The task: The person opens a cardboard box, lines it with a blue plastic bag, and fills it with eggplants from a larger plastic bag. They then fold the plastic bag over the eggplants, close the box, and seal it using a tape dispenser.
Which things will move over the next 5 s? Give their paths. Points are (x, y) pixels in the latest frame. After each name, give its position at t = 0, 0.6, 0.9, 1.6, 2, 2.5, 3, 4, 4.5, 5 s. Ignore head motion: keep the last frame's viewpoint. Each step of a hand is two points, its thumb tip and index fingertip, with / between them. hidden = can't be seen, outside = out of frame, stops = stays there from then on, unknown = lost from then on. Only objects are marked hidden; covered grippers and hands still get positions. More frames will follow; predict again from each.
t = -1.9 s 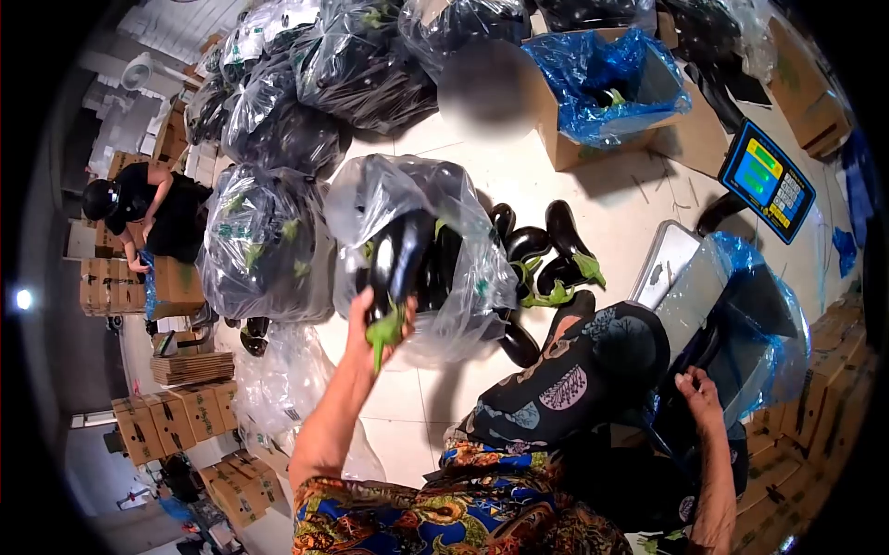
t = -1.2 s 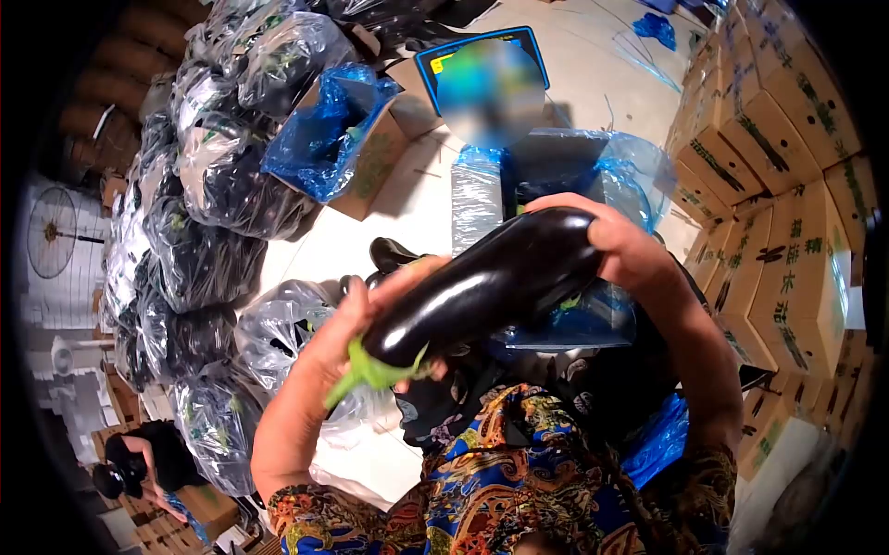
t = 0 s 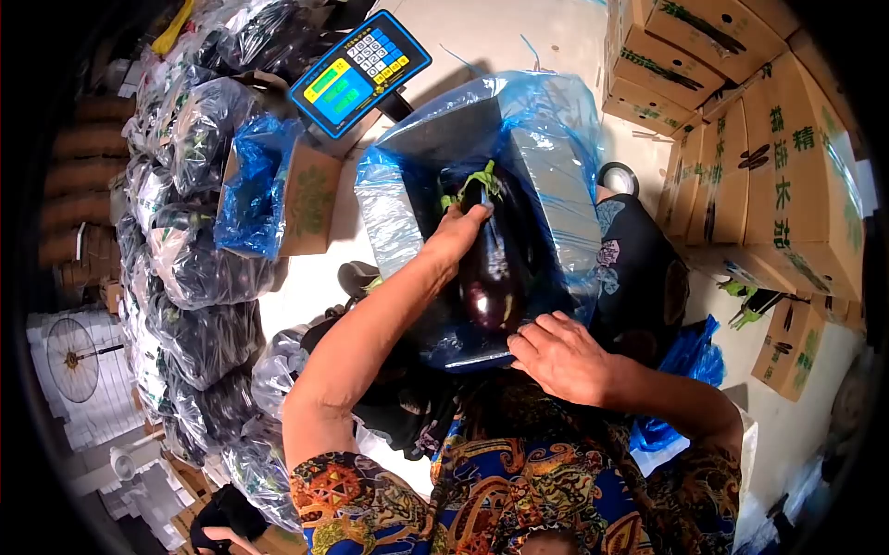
long glossy dark eggplant: (493, 261) (525, 253) (528, 226) stops
plump dark purple eggplant: hidden hidden hidden hidden (335, 400) (354, 397) (274, 421) (487, 150) (448, 229) (452, 223)
large clear plastic bag of eggplants: (289, 372) (289, 372) (289, 372) (306, 400) (317, 392) stops
left hand: (486, 202)/(483, 210) (535, 230)/(493, 198) (520, 252)/(502, 212) (300, 382)/(296, 376) (324, 376)/(322, 374) (339, 376)/(334, 375) (235, 425)/(242, 405) (442, 434)/(470, 400) (394, 390)/(417, 361) (404, 365)/(422, 343)
right hand: (522, 366)/(523, 351) (522, 363)/(511, 350) (507, 371)/(491, 345) (321, 324)/(331, 318) (294, 363)/(306, 328) (302, 349)/(318, 345) (281, 335)/(295, 329) (558, 110)/(450, 130) (425, 224)/(449, 195) (434, 240)/(481, 181)

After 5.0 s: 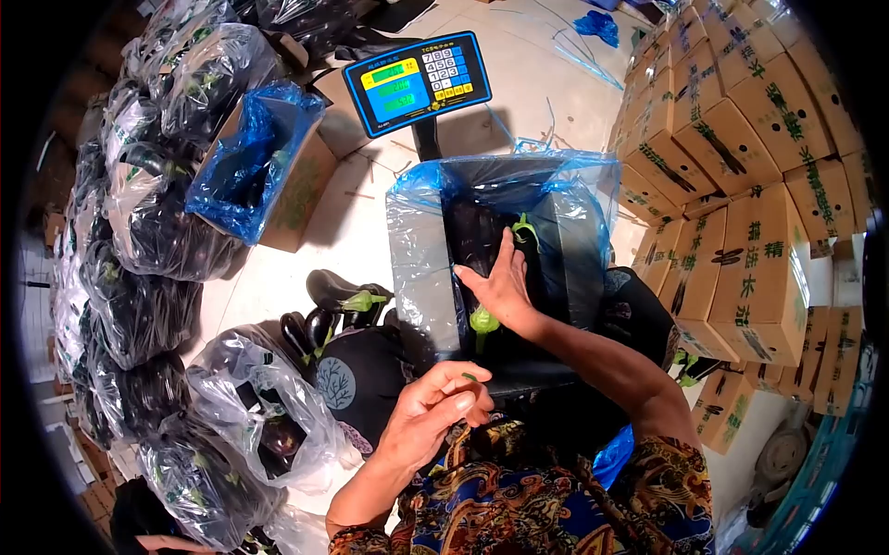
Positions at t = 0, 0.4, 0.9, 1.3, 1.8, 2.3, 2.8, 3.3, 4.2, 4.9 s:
plump dark purple eggplant: (479, 259) (479, 255) (490, 252) (494, 245) (489, 242) (489, 242) (489, 242) (481, 239) (472, 238) (404, 295)
left hand: (469, 395)/(483, 373) (448, 407)/(462, 379) (269, 342)/(276, 322) (328, 311)/(334, 303) (354, 329)/(360, 323) (366, 336)/(370, 331) (374, 364)/(376, 359) (301, 344)/(300, 339) (333, 283)/(309, 292) (309, 353)/(312, 334)
right hand: (457, 272)/(513, 228) (467, 273)/(515, 234) (482, 273)/(518, 240) (490, 281)/(524, 234) (556, 250)/(573, 209) (534, 265)/(541, 228) (513, 280)/(521, 247) (501, 279)/(511, 242) (490, 285)/(514, 240) (449, 328)/(459, 250)

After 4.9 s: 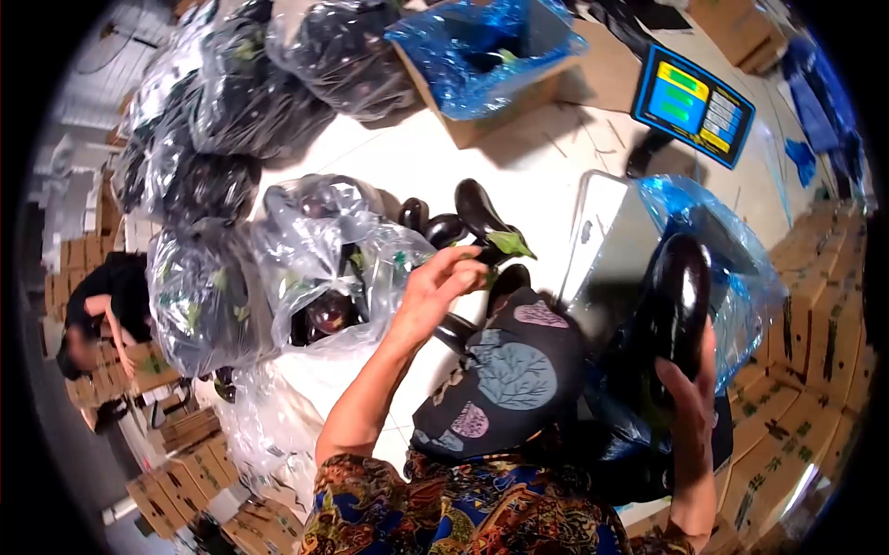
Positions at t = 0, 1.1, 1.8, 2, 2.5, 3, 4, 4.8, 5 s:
plump dark purple eggplant: (674, 316) (431, 194) stops
reddish purple eggplant with a scar: hidden hidden hidden (306, 243) (311, 238) (318, 232) (728, 344) (705, 338) (707, 332)
large clear plastic bag of eggplants: (331, 264) (331, 264) (322, 268) (304, 261) (322, 256) (312, 253) (344, 268) stops
left hand: (471, 272)/(477, 251) (435, 192)/(418, 193) (313, 271)/(314, 264) (236, 247)/(234, 242) (297, 256)/(295, 245) (337, 278)/(323, 218) (669, 308)/(641, 255) (694, 313)/(674, 280) (699, 310)/(673, 279)
right hand: (672, 365)/(693, 296) (501, 262)/(503, 239) (388, 243)/(393, 240) (361, 182)/(369, 189) (366, 167)/(378, 185) (404, 188)/(415, 202) (738, 296)/(692, 237) (721, 314)/(725, 297) (708, 327)/(718, 308)

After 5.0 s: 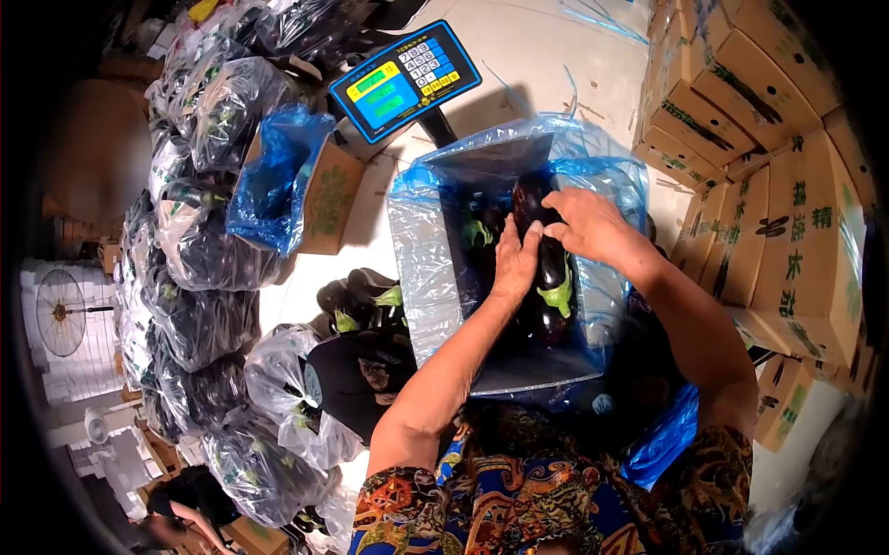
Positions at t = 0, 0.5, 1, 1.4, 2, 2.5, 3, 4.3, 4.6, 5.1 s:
reddish purple eggplant with a scar: (542, 239) (506, 250) (500, 245) (499, 245) (507, 254) (532, 244) (541, 235) (530, 222) (536, 227) (537, 229)
slender glossy dark eggplant: hidden hidden hidden hidden (295, 416) (387, 323) (496, 246) (493, 233) (493, 235) (494, 241)
large clear plastic bag of eggplants: (292, 388) (292, 388) (305, 388) (323, 379) (296, 387) stops
left hand: (537, 223)/(510, 216) (537, 285)/(514, 244) (318, 419)/(320, 414) (305, 396)/(302, 399) (278, 454)/(303, 434) (352, 415)/(397, 354) (517, 277)/(474, 256) (512, 282)/(472, 238) (514, 276)/(462, 229) (506, 280)/(469, 245)
right hand: (551, 230)/(552, 203) (524, 267)/(509, 254) (526, 241)/(522, 227) (525, 238)/(522, 225) (526, 241)/(518, 227) (541, 250)/(532, 235) (541, 257)/(533, 233) (558, 299)/(570, 278) (555, 312)/(560, 284) (554, 313)/(545, 241)

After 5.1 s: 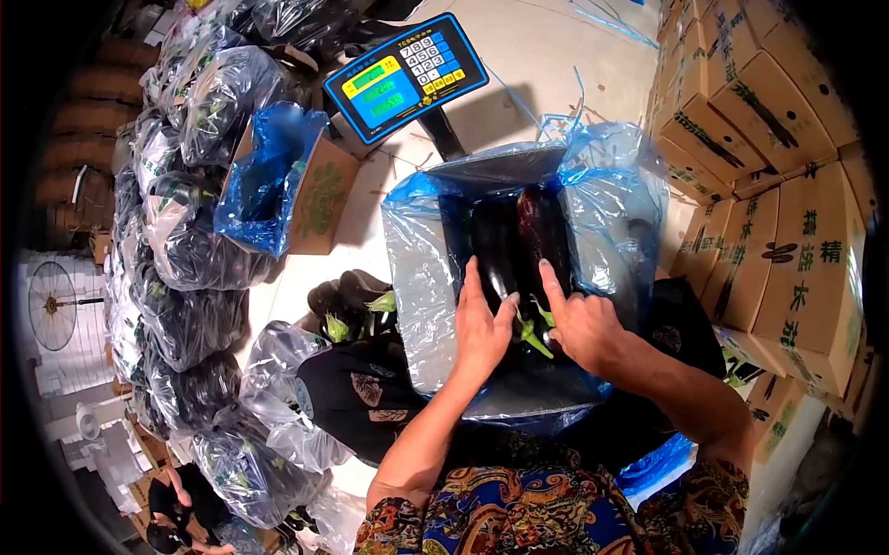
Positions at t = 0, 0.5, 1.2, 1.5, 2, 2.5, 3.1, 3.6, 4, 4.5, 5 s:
slender glossy dark eggplant: (496, 255) (489, 252) (489, 256) (485, 257) (487, 259) (484, 264) (489, 276) (489, 276) (489, 276) (489, 276) hidden
blue plastic liner bag: (517, 277) (517, 277) (517, 277) (517, 277) (517, 277) (517, 277) (518, 276) (515, 294) (509, 295) (532, 310) (534, 309)
left hand: (508, 299)/(470, 260) (500, 298)/(498, 258) (510, 293)/(486, 247) (504, 292)/(481, 249) (502, 291)/(475, 252) (508, 311)/(495, 272) (384, 175)/(393, 170) (401, 304)/(402, 279) (385, 226)/(382, 207) (483, 434)/(495, 426) (466, 426)/(475, 416)
right hand: (556, 334)/(551, 260) (553, 333)/(552, 265) (542, 323)/(565, 283) (530, 306)/(537, 309) (535, 317)/(560, 296) (548, 312)/(570, 290) (585, 141)/(574, 128) (619, 337)/(619, 334) (601, 289)/(602, 238) (598, 324)/(603, 313) (616, 355)/(623, 342)

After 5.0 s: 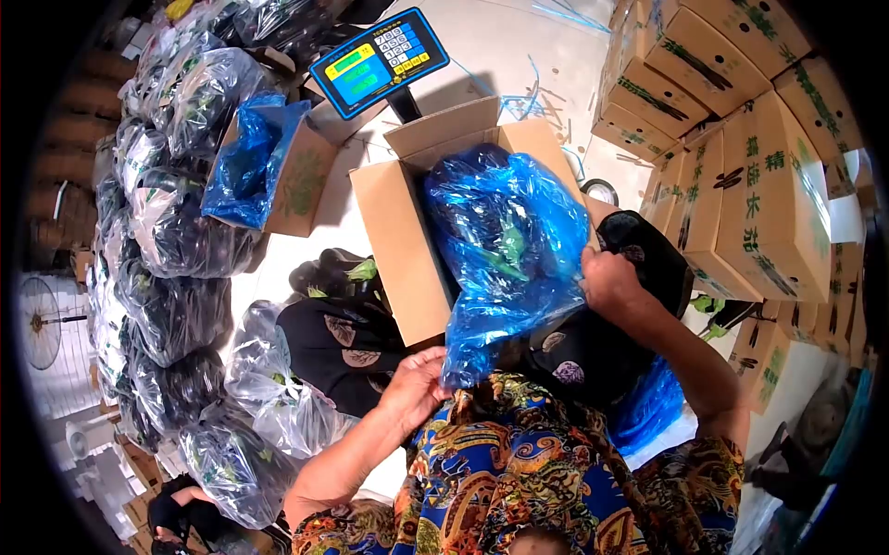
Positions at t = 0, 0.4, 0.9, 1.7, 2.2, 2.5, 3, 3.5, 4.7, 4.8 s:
blue plastic liner bag: (503, 250) (513, 255) (531, 237) (515, 230) (489, 224) (480, 218) (484, 210) (484, 226) stops
left hand: (449, 359)/(457, 350) (476, 349)/(476, 340) (485, 214)/(482, 203) (512, 207)/(518, 189) (496, 260)/(498, 245) (556, 201)/(548, 174) (510, 250)/(528, 224) (497, 253)/(498, 249) (505, 255)/(533, 228) (501, 248)/(527, 220)
right hand: (585, 279)/(590, 267) (577, 293)/(571, 283) (578, 260)/(565, 225) (586, 254)/(591, 217) (521, 203)/(519, 200) (479, 208)/(480, 208) (502, 269)/(481, 253) (541, 253)/(541, 244) (538, 265)/(535, 256) (537, 265)/(540, 260)

